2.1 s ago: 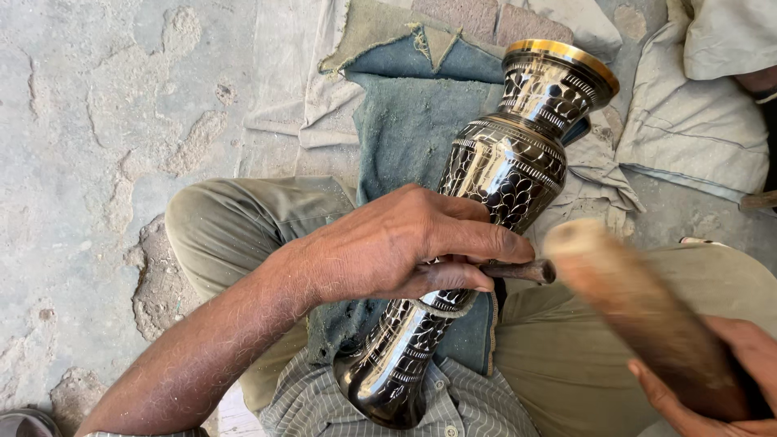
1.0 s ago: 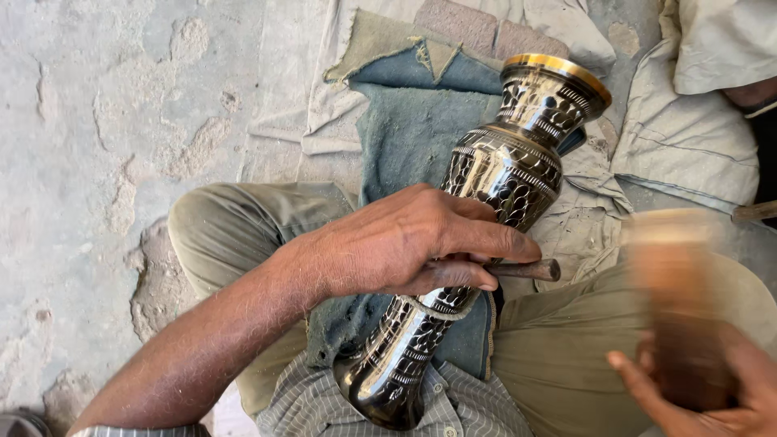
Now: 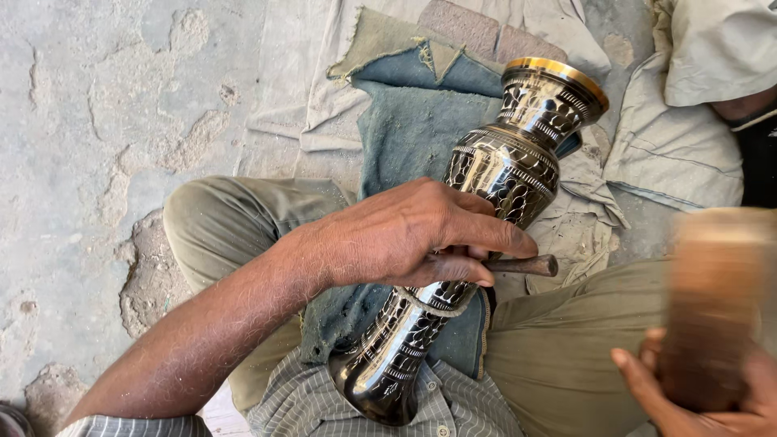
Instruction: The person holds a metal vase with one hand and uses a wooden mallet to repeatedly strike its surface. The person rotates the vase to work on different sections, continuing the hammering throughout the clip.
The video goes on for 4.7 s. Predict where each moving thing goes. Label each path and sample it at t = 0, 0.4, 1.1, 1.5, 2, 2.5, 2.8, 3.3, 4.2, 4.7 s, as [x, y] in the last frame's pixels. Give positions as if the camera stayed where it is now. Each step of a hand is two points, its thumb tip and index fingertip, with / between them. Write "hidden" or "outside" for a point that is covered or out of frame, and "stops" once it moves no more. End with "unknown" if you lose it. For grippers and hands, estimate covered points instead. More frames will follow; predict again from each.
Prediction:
wooden mallet stick: [714, 311] [633, 314] [735, 306] [729, 308] [740, 309] [688, 311] [672, 310] [633, 306] [680, 221] [651, 254]
small metal chisel: [517, 265] [518, 269] [518, 266] [519, 265] [522, 264] [522, 263] [522, 264] [515, 263] [490, 241] [491, 243]
left hand: [492, 291]/[534, 252] [491, 297]/[533, 258] [493, 289]/[533, 251] [502, 292]/[546, 254] [502, 289]/[545, 251] [503, 285]/[545, 251] [500, 288]/[542, 251] [493, 287]/[526, 256] [479, 271]/[496, 219] [478, 276]/[502, 226]
right hand: [623, 358]/[650, 336] [629, 361]/[645, 341] [636, 358]/[635, 347] [637, 349]/[662, 339] [644, 353]/[653, 328] [632, 353]/[650, 330] [644, 347]/[667, 339] [659, 339]/[664, 325] [695, 311]/[691, 267] [676, 301]/[670, 289]

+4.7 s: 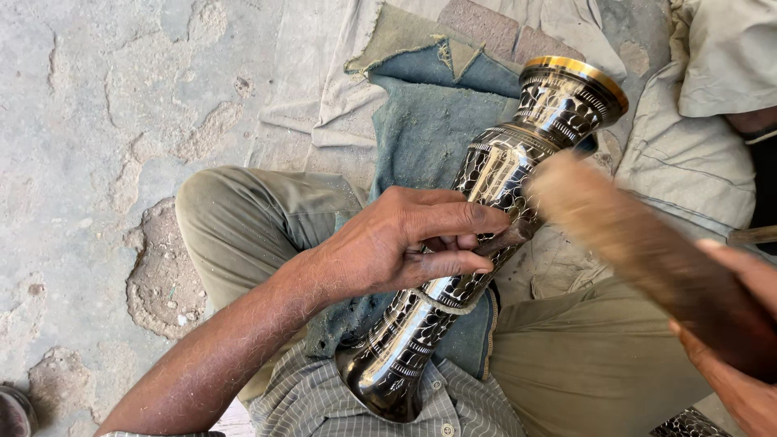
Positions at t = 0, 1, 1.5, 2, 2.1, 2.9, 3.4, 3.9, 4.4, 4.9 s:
wooden mallet stick: [658, 265] [655, 283] [774, 267] outside [674, 278] [682, 271] [713, 254] outside [686, 252] outside
small metal chisel: [499, 242] [501, 249] [520, 215] [528, 221] [520, 228] [523, 227] [535, 221] [534, 217] [534, 219] [535, 202]
left hand: [484, 275]/[511, 225] [484, 277]/[514, 238] [510, 253]/[527, 205] [505, 251]/[534, 204] [508, 254]/[537, 210] [507, 255]/[540, 209] [511, 252]/[543, 206] [518, 246]/[552, 197] [512, 249]/[542, 205] [519, 236]/[547, 186]
right hand: [683, 313]/[677, 301] [687, 337]/[711, 276] [689, 323]/[713, 327] [699, 318]/[726, 304] [699, 324]/[730, 296] [696, 318]/[723, 296] [691, 313]/[712, 309] [701, 309]/[720, 321] [709, 302]/[693, 300] [708, 303]/[731, 307]

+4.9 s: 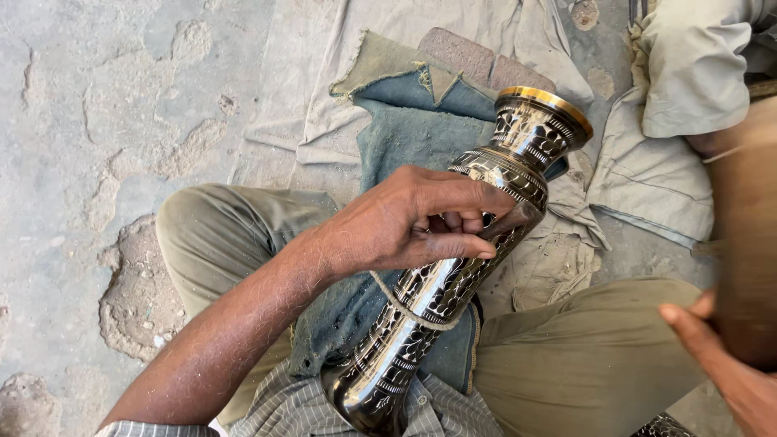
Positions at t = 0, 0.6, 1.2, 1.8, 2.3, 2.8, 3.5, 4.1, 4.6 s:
wooden mallet stick: [748, 237] [751, 270] [643, 262] [650, 273] [752, 322] [614, 255] [741, 335] [741, 283] [750, 219]
small metal chisel: [505, 222] [509, 236] [508, 234] [503, 233] [509, 232] [491, 225] [503, 240] [505, 225] [506, 235]
left hand: [491, 255]/[516, 206] [486, 267]/[516, 222] [490, 263]/[523, 219] [492, 261]/[521, 213] [489, 261]/[514, 218] [478, 263]/[493, 217] [486, 271]/[511, 226] [495, 260]/[513, 203] [491, 267]/[516, 218]
right hand: [671, 314]/[692, 318] [667, 309]/[678, 305] [667, 311]/[687, 294] [670, 317]/[696, 260] [676, 315]/[702, 307] [639, 309]/[662, 262] [686, 310]/[708, 301] [661, 312]/[700, 259] [688, 297]/[700, 313]

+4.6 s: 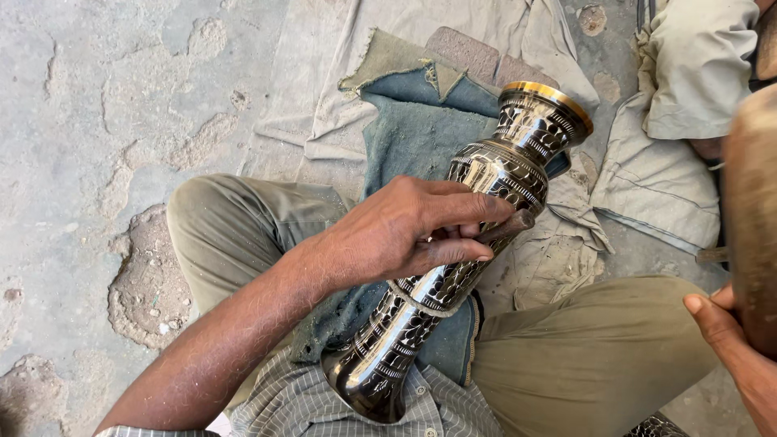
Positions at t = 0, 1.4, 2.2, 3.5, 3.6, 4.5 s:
engraved metal vase: [455, 248] [456, 248] [439, 243] [436, 247] stops
wooden mallet stick: [755, 225] [744, 253] [610, 274] [717, 157] [551, 201] [588, 250]
small metal chisel: [504, 229] [506, 237] [306, 193] [494, 211] [497, 216] [503, 223]
left hand: [489, 260]/[514, 212] [494, 263]/[521, 222] [319, 224]/[311, 201] [487, 241]/[497, 199] [493, 240]/[504, 199] [495, 248]/[507, 209]
right hand: [691, 303]/[703, 319] [675, 318]/[715, 258] [565, 316]/[563, 260] [641, 231]/[672, 180] [632, 265]/[628, 201] [641, 292]/[649, 256]

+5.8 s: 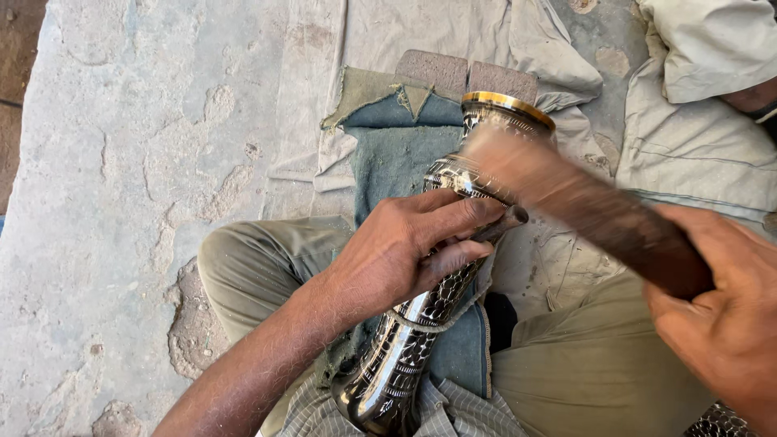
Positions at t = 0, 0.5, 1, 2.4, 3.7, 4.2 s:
wooden mallet stick: [592, 212] [672, 145] [689, 143] [646, 238] [775, 223] [771, 180]
small metal chisel: [499, 225] [500, 224] [499, 225] [504, 225] [501, 230] [512, 215]
left hand: [493, 255]/[506, 205] [488, 257]/[500, 209] [489, 255]/[503, 208] [492, 258]/[508, 208] [487, 258]/[507, 211] [505, 242]/[514, 203]
right hand: [637, 266]/[641, 214] [625, 255]/[639, 214] [624, 246]/[643, 217] [693, 293]/[694, 262] [705, 303]/[715, 297] [671, 302]/[712, 256]

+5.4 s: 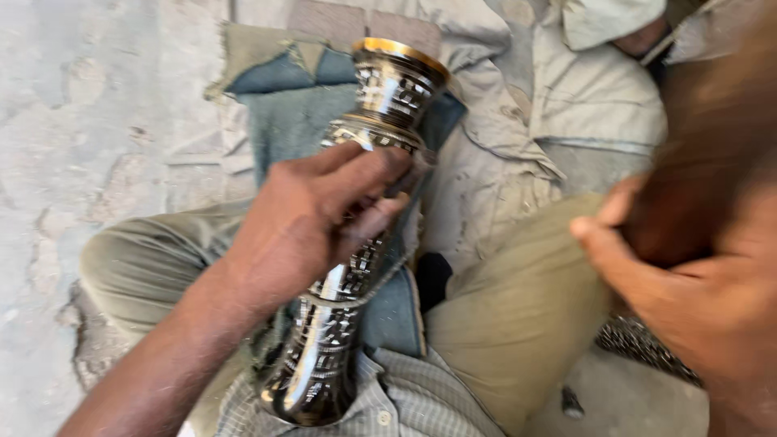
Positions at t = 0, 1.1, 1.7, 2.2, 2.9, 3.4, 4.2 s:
wooden mallet stick: [707, 152] hidden hidden [610, 278] [530, 155] [592, 118] [611, 162]
small metal chisel: [409, 176] [332, 272] [313, 221] [386, 163] [401, 172] [407, 173] [417, 177]
left hand: [394, 208]/[399, 169] [328, 310]/[319, 275] [329, 258]/[315, 229] [389, 203]/[386, 159] [395, 204]/[401, 157] [397, 205]/[406, 160] [401, 206]/[417, 158]
right hand: [555, 256]/[569, 165] [492, 304]/[498, 292] [499, 298]/[506, 288] [572, 309]/[581, 298] [528, 238]/[547, 185] [543, 223]/[568, 182] [568, 265]/[590, 234]

